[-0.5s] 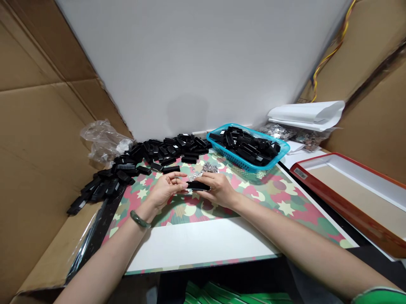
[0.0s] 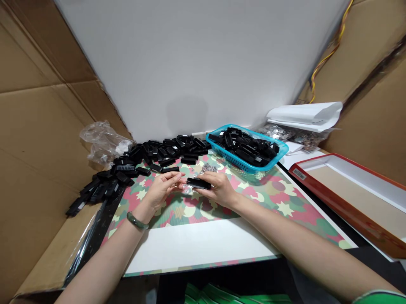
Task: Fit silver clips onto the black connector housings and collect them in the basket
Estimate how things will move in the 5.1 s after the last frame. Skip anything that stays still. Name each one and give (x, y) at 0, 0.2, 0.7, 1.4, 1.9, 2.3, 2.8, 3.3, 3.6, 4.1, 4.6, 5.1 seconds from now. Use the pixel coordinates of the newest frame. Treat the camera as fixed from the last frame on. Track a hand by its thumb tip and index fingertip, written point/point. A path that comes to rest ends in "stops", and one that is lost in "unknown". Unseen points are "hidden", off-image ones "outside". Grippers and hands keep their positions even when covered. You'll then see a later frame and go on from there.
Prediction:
black connector housing: (199, 183) (199, 183) (183, 171) (181, 176) (183, 177) (186, 181) (188, 184) (189, 179) (191, 180) (191, 182) (193, 182) (198, 188)
left hand: (183, 174)/(184, 174) (191, 185)/(190, 174) (184, 176)/(180, 171) (185, 179)/(182, 165) (190, 182)/(184, 169) (192, 187)/(184, 174) (193, 188)/(193, 183) (186, 184)/(192, 172) (188, 185)/(197, 176) (191, 186)/(199, 180) (193, 187)/(192, 176) (195, 190)/(195, 177)
right hand: (195, 187)/(195, 180) (192, 188)/(195, 186) (199, 175)/(201, 179) (196, 183)/(199, 188) (200, 180)/(199, 183) (197, 177)/(198, 176) (195, 179)/(198, 181) (195, 178)/(199, 180) (193, 183)/(197, 187) (190, 186)/(191, 189) (196, 183)/(191, 182) (195, 192)/(187, 187)

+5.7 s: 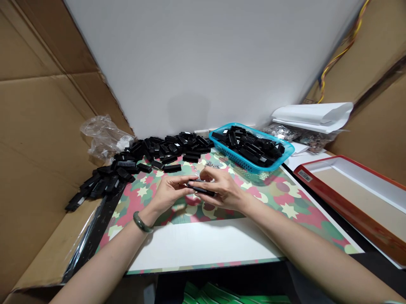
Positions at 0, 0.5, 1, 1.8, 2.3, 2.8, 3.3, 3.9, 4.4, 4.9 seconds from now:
black connector housing: (201, 189) (200, 189) (199, 187) (199, 180) (201, 182) (194, 178) (201, 165) (248, 146) hidden hidden
left hand: (196, 191)/(197, 177) (192, 183)/(195, 189) (190, 188)/(188, 192) (192, 179)/(193, 176) (193, 177)/(194, 178) (186, 172)/(187, 172) (182, 168)/(185, 170) (180, 169)/(181, 169) (177, 165)/(175, 162) (180, 164)/(179, 157)
right hand: (197, 192)/(188, 186) (200, 192)/(189, 188) (198, 195)/(189, 189) (201, 173)/(202, 181) (201, 173)/(199, 189) (202, 172)/(199, 183) (210, 162)/(209, 171) (243, 144)/(244, 148) (218, 165)/(221, 169) (208, 174)/(206, 176)

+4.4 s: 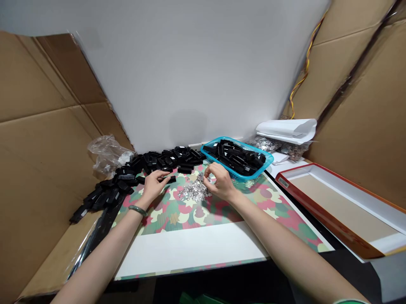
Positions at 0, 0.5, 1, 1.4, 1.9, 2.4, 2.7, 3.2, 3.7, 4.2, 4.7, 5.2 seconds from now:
black connector housing: (168, 179) (168, 175) (170, 187) (176, 182) (184, 180) (179, 184) (169, 185) (172, 189) (176, 188) (184, 190) stops
left hand: (172, 176)/(170, 174) (174, 175)/(174, 170) (174, 178)/(173, 178) (174, 179)/(175, 174) (179, 180)/(179, 178) (178, 180)/(176, 177) (179, 183)/(178, 177) (181, 188)/(182, 187) (186, 188)/(186, 181) (189, 193)/(190, 188) (188, 191)/(188, 188) (186, 191)/(187, 187)
right hand: (206, 175)/(208, 179) (199, 184)/(197, 186) (192, 189)/(193, 191) (197, 184)/(196, 187) (189, 189)/(190, 191) (184, 199)/(184, 202) (187, 192)/(187, 195) (186, 192)/(188, 193) (189, 186)/(193, 189) (188, 187)/(193, 192) (187, 189)/(189, 193) (188, 187)/(187, 190)

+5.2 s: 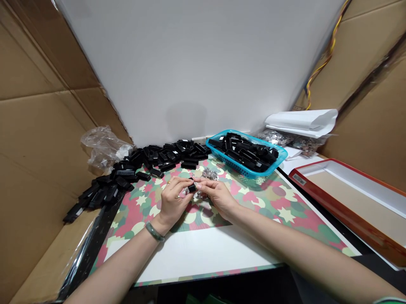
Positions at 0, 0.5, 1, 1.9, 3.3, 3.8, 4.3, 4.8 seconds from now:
black connector housing: (190, 188) (191, 181) (201, 192) (203, 196) (197, 189) (200, 186) (199, 181) (183, 181)
left hand: (192, 188)/(194, 184) (192, 186)/(189, 177) (196, 192)/(196, 182) (197, 195)/(198, 185) (188, 187)/(190, 179) (195, 190)/(195, 182) (191, 185)/(190, 180) (190, 185)/(191, 178)
right hand: (196, 185)/(195, 188) (199, 182)/(194, 180) (196, 196)/(190, 190) (198, 198)/(188, 191) (197, 196)/(188, 192) (202, 173)/(206, 190) (205, 172)/(207, 184) (204, 174)/(206, 180)

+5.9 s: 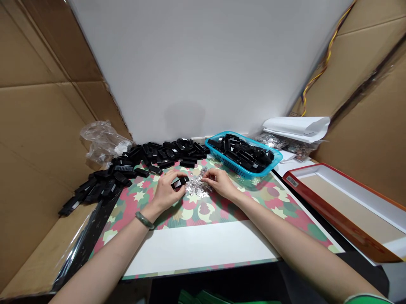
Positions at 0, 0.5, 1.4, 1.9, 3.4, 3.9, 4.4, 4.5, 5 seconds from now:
black connector housing: (180, 182) (188, 180) (192, 185) (201, 183) (198, 186) (199, 191) stops
left hand: (182, 185)/(187, 178) (186, 184)/(191, 177) (194, 188)/(195, 182) (195, 189)/(196, 185) (193, 188)/(194, 181) (193, 189)/(196, 184) (194, 192)/(196, 186) (194, 192)/(196, 187) (193, 191)/(196, 183)
right hand: (201, 178)/(204, 182) (198, 179)/(199, 182) (194, 183)/(195, 186) (193, 186)/(196, 178) (195, 188)/(189, 182) (195, 195)/(187, 188) (195, 196)/(189, 193) (195, 197)/(189, 194) (195, 193)/(187, 182)

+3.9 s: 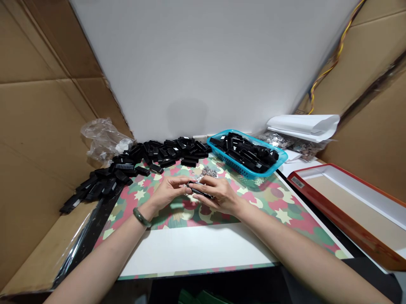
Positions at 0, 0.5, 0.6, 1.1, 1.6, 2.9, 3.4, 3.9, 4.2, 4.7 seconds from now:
black connector housing: (200, 191) (200, 193) (200, 194) (200, 191) (198, 187) (197, 180) (197, 170) (238, 149) hidden hidden
black connector housing: (156, 169) (156, 169) (156, 169) (156, 169) (156, 169) (156, 169) (156, 169) (156, 169) (157, 170) (196, 171)
left hand: (194, 189)/(198, 185) (195, 192)/(198, 186) (195, 193)/(197, 187) (194, 191)/(197, 183) (189, 189)/(189, 177) (190, 184)/(189, 171) (187, 177)/(185, 168) (169, 171)/(171, 168) (161, 172)/(163, 168) (186, 171)/(182, 168)
right hand: (196, 195)/(188, 188) (197, 197)/(190, 193) (197, 197)/(190, 194) (196, 194)/(188, 182) (196, 190)/(193, 182) (197, 185)/(199, 179) (203, 174)/(205, 171) (235, 150)/(235, 146) (217, 164)/(214, 167) (198, 181)/(200, 162)

